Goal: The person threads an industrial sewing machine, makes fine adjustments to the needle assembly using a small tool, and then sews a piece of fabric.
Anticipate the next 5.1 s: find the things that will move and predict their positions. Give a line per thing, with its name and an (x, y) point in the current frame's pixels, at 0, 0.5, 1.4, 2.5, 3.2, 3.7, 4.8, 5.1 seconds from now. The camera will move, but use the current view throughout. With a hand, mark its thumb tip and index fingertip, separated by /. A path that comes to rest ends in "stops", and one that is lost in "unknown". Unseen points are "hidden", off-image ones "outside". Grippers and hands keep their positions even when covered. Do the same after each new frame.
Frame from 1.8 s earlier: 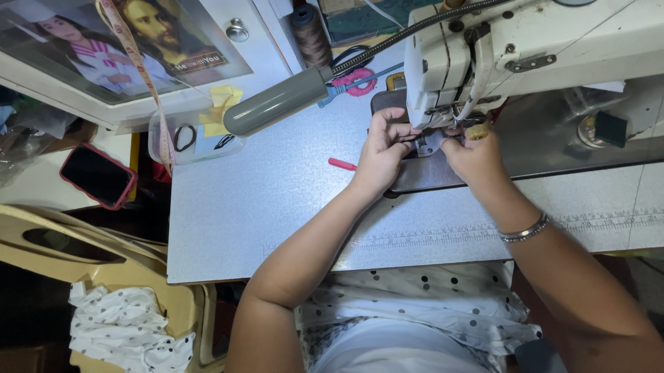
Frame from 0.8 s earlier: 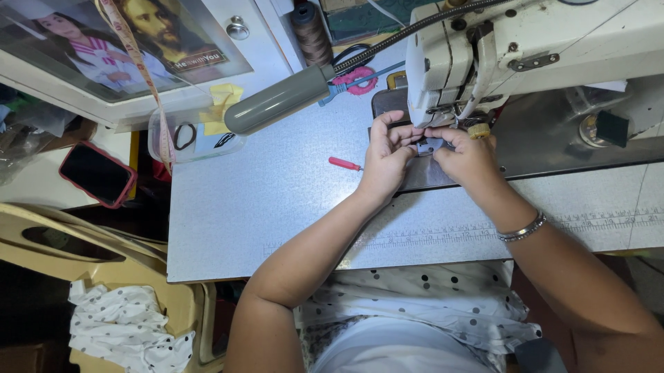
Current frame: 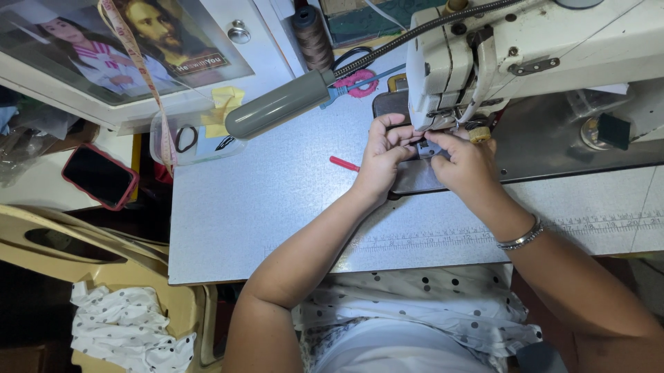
left hand: (410, 150)/(402, 116) (410, 147)/(402, 113) (421, 139)/(399, 104) (408, 138)/(405, 105) (409, 146)/(408, 108) (409, 148)/(402, 111) (415, 133)/(394, 99) (413, 134)/(392, 98)
right hand: (439, 155)/(428, 136) (438, 155)/(433, 136) (435, 149)/(444, 138) (434, 149)/(441, 138) (432, 150)/(431, 136) (430, 150)/(430, 132) (309, 174)/(297, 164) (307, 225)/(277, 220)

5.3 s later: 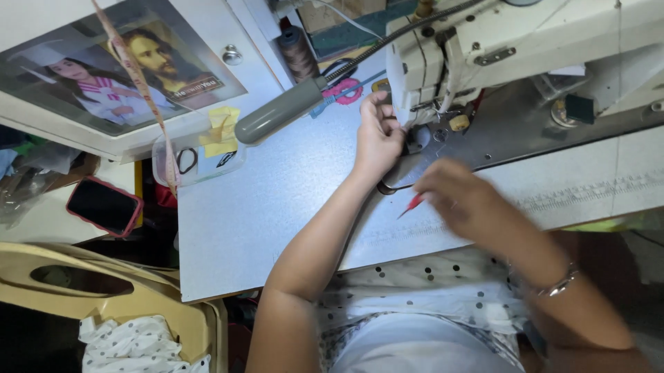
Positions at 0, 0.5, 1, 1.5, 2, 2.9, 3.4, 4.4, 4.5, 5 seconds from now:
small red-handled screwdriver: (413, 204) (471, 152) (460, 145) (451, 138) (442, 132) (444, 133) hidden hidden hidden hidden
left hand: (402, 129)/(386, 97) (398, 137)/(388, 108) (403, 139)/(410, 124) (405, 139)/(402, 124) (401, 140)/(391, 117) (411, 133)/(397, 112) (418, 125)/(394, 104) stops
right hand: (426, 196)/(417, 199) (492, 148)/(470, 152) (463, 128)/(472, 131) (424, 131)/(442, 113) (425, 139)/(419, 134) (422, 143)/(418, 136) (435, 135)/(460, 129) (435, 116)/(453, 108) (433, 114)/(453, 107) (433, 116)/(449, 101)

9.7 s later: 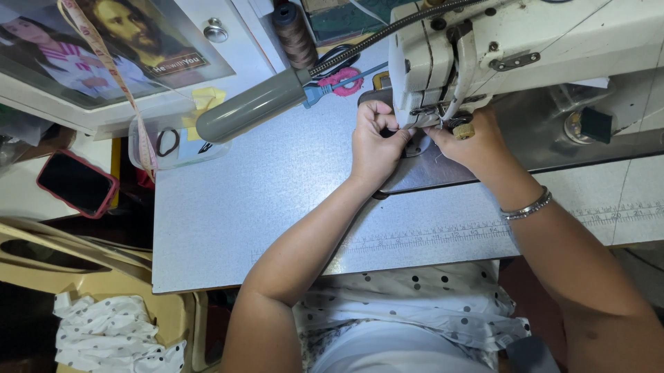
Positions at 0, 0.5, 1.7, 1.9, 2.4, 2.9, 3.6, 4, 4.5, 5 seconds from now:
right hand: (434, 120)/(443, 105) (428, 122)/(444, 98) (431, 121)/(444, 101) (431, 122)/(443, 103) (430, 119)/(442, 97) (430, 123)/(444, 96) (430, 116)/(442, 95) (427, 121)/(435, 100) (430, 121)/(448, 107) (437, 119)/(459, 112)

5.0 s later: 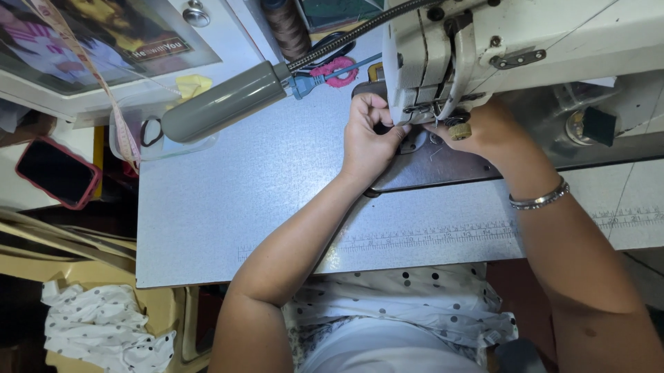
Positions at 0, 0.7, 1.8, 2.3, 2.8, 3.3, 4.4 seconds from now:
left hand: (408, 127)/(385, 106) (393, 131)/(396, 129) (415, 130)/(407, 130) stops
right hand: (435, 116)/(458, 109) (436, 120)/(461, 127) (428, 119)/(450, 130) (429, 117)/(453, 131) (421, 114)/(448, 118) (428, 120)/(443, 106) (423, 124)/(445, 104)

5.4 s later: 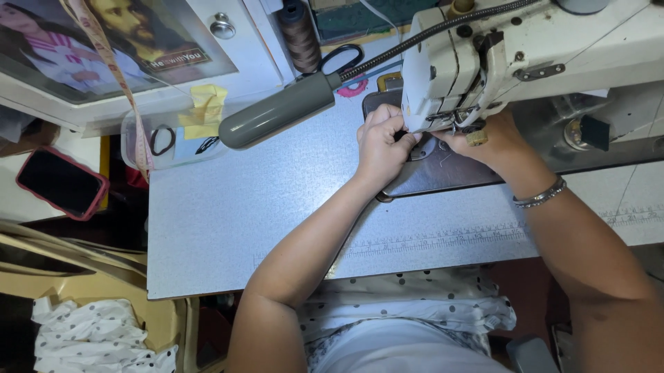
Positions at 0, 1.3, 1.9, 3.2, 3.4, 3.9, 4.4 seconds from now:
left hand: (419, 133)/(412, 137) (402, 130)/(406, 132) (426, 214)/(413, 168) (302, 279)/(285, 240) (310, 267)/(299, 229) (408, 192)/(398, 151) (396, 188)/(392, 150)
right hand: (419, 121)/(446, 109) (488, 135)/(486, 130) (449, 178)/(453, 146) (510, 275)/(519, 270) (469, 261)/(475, 248) (448, 249)/(450, 227) (448, 251)/(451, 228)

